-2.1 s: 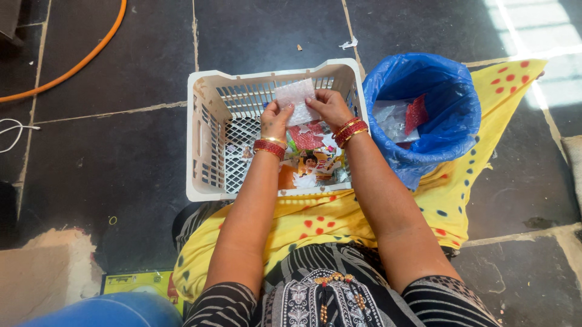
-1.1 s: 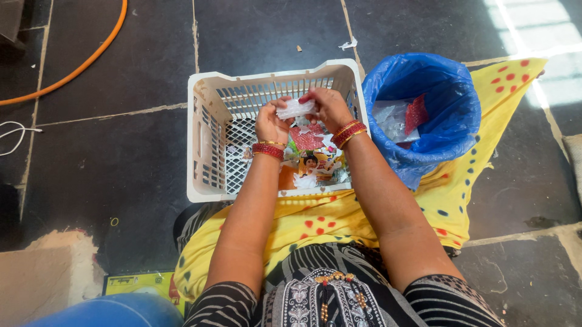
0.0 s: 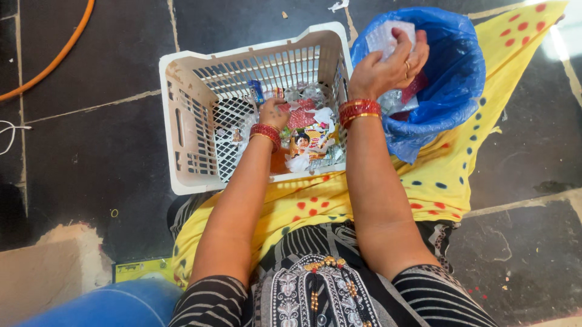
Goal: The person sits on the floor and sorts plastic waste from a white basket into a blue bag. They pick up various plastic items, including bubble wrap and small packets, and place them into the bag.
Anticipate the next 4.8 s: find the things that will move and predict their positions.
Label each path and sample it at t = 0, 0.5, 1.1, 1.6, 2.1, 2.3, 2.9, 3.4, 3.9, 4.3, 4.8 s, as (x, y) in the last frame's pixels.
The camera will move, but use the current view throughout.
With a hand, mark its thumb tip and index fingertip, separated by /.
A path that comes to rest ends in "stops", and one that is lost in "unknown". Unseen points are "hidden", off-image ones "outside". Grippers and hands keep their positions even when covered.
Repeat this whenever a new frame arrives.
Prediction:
white bubble wrap: (391, 41) (380, 95) stops
red bubble wrap: (301, 114) (303, 112) (284, 92) (280, 99) (273, 97) (280, 95) (277, 97) (282, 94) (284, 104) (280, 101) (281, 95)
left hand: (286, 114)/(281, 104) (304, 127)/(301, 125) (274, 106)/(268, 95) (272, 103)/(272, 100) (266, 97)/(261, 93) (268, 96)/(265, 90) (261, 95)/(256, 89) (279, 100)/(276, 94) (272, 101)/(274, 97) (274, 97)/(266, 85) (276, 101)/(274, 95)
right hand: (380, 53)/(394, 30) (356, 48)/(357, 39) (297, 95)/(307, 71) (291, 99)/(303, 69) (292, 92)/(300, 76) (291, 92)/(291, 89) (300, 86)/(287, 87) (286, 93)/(284, 88) (290, 94)/(287, 92) (286, 99)/(281, 85) (286, 92)/(281, 86)

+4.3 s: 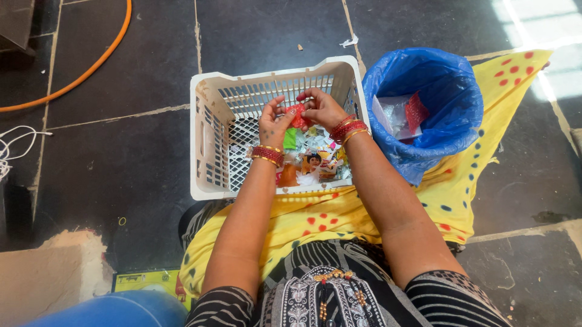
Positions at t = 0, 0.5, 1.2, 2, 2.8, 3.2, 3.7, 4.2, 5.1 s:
red bubble wrap: (296, 115) (297, 110) (298, 117) (350, 70) (396, 107) stops
left hand: (292, 111)/(285, 100) (293, 115)/(291, 110) (300, 122)/(298, 116) (274, 108)/(277, 107) (267, 125)/(261, 119) (291, 132)/(283, 128) (275, 111)/(265, 101) (298, 107)/(266, 113) (291, 115)/(281, 116)
right hand: (303, 114)/(299, 101) (303, 107)/(299, 102) (302, 118)/(297, 112) (357, 78)/(353, 72) (323, 89)/(318, 89) (321, 91)/(316, 91) (323, 89)/(319, 88) (322, 92)/(317, 90) (326, 89)/(321, 87)

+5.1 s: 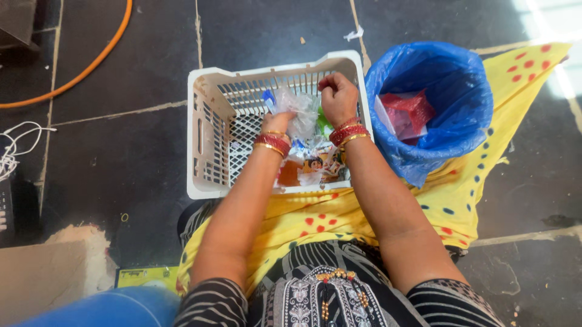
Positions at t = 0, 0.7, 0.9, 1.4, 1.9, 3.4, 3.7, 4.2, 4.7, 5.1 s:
blue and white packet: (270, 101) (282, 112) (278, 102) (268, 100) (264, 102) (269, 97) (273, 97) (281, 97) (274, 100) (277, 103)
clear plastic packet: hidden hidden hidden (302, 109) (311, 87) (420, 134) stops
small white printed wrapper: hidden hidden hidden hidden hidden (305, 102) (315, 102) (324, 87) (435, 108) (435, 116)
crumpled clear plastic sheet: (296, 109) (303, 116) (299, 119) (284, 108) (288, 114) (293, 116) (296, 120) (297, 119) (300, 117) (301, 113)
left hand: (292, 113)/(283, 114) (298, 113)/(299, 100) (302, 100)/(305, 100) (294, 106)/(293, 103) (293, 108)/(281, 110) (295, 103)/(292, 99) (301, 107)/(298, 99) (306, 110)/(304, 107) (291, 97)/(296, 96) (293, 100)/(298, 101)
right hand: (328, 88)/(323, 85) (307, 107)/(312, 87) (298, 111)/(301, 81) (316, 94)/(317, 88) (326, 89)/(327, 86) (312, 101)/(315, 84) (318, 101)/(314, 89) (345, 86)/(339, 81) (345, 80)/(358, 62) (308, 108)/(307, 98)

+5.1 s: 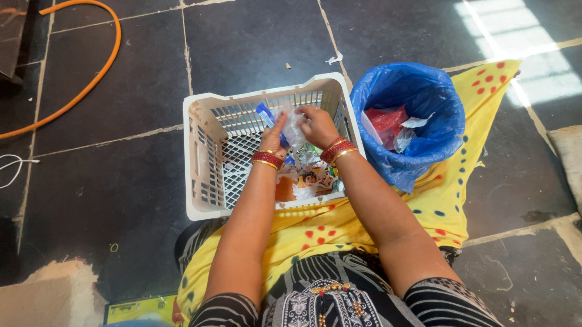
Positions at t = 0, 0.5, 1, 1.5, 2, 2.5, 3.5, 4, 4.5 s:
blue and white packet: (268, 118) (262, 121) (242, 129) (257, 119) (258, 121) (264, 123) (260, 117) (255, 122) (274, 114)
crumpled clear plastic sheet: (292, 125) (300, 121) (296, 104) (294, 113) (297, 98) (288, 112) (291, 123) (283, 115) (297, 115)
left hand: (284, 114)/(288, 115) (283, 120)/(280, 119) (262, 125)/(260, 123) (281, 121)/(273, 115) (281, 118)/(276, 119) (259, 112)/(273, 112) (270, 119)/(271, 115) (279, 120)/(268, 111) (292, 122)/(285, 115)
right hand: (298, 121)/(297, 112) (318, 103)/(317, 100) (333, 92)/(331, 90) (311, 96)/(316, 88) (313, 104)/(315, 97) (305, 119)/(301, 108) (308, 115)/(299, 115) (297, 123)/(298, 113) (302, 117)/(301, 110)

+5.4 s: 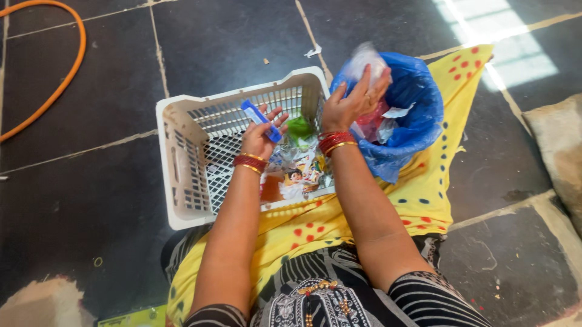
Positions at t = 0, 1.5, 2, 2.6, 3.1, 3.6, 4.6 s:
blue and white packet: (260, 121) (390, 116) stops
green plastic piece: (299, 130) (299, 130) (292, 125) (293, 125) (265, 133) (259, 137) (254, 132)
crumpled clear plastic sheet: (366, 64) (366, 112) stops
ribbed clear plastic wrapper: hidden hidden hidden hidden (274, 124) (281, 109) (381, 86)
left hand: (267, 122)/(266, 106) (267, 131)/(269, 128) (292, 128)/(279, 132) (292, 127)/(291, 122) (267, 134)/(266, 126) (265, 133)/(265, 126) (257, 126)/(261, 121)
right hand: (344, 84)/(369, 66) (321, 81)/(333, 63) (324, 84)/(338, 65) (323, 84)/(328, 72) (281, 110)/(282, 105) (299, 100)/(298, 95) (322, 87)/(336, 73)

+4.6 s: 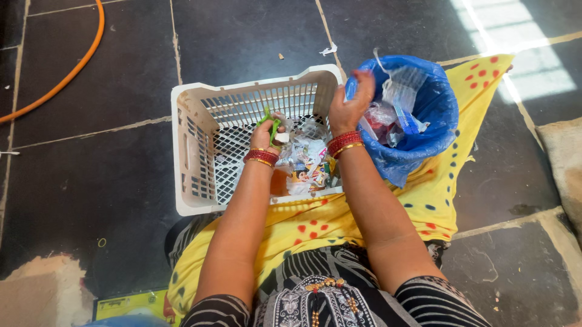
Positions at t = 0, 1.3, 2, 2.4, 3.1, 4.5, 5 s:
green plastic piece: (270, 124) (284, 121) (407, 89) (400, 102) stops
ribbed clear plastic wrapper: (401, 86) (385, 101) (385, 101) (385, 101) (385, 101) (385, 101) hidden
tiny plastic scrap: (282, 137) hidden (277, 142) (268, 130) (282, 128) (299, 116) (366, 87)
left hand: (273, 120)/(276, 115) (294, 123)/(291, 116) (256, 108)/(275, 111) (260, 104)/(275, 110) (270, 107)/(278, 109) (300, 121)/(302, 120) (275, 119)/(273, 116)
right hand: (340, 85)/(355, 71) (294, 114)/(294, 108) (341, 88)/(352, 74) (292, 125)/(269, 125) (310, 111)/(274, 108) (299, 108)/(302, 105) (355, 83)/(384, 64)

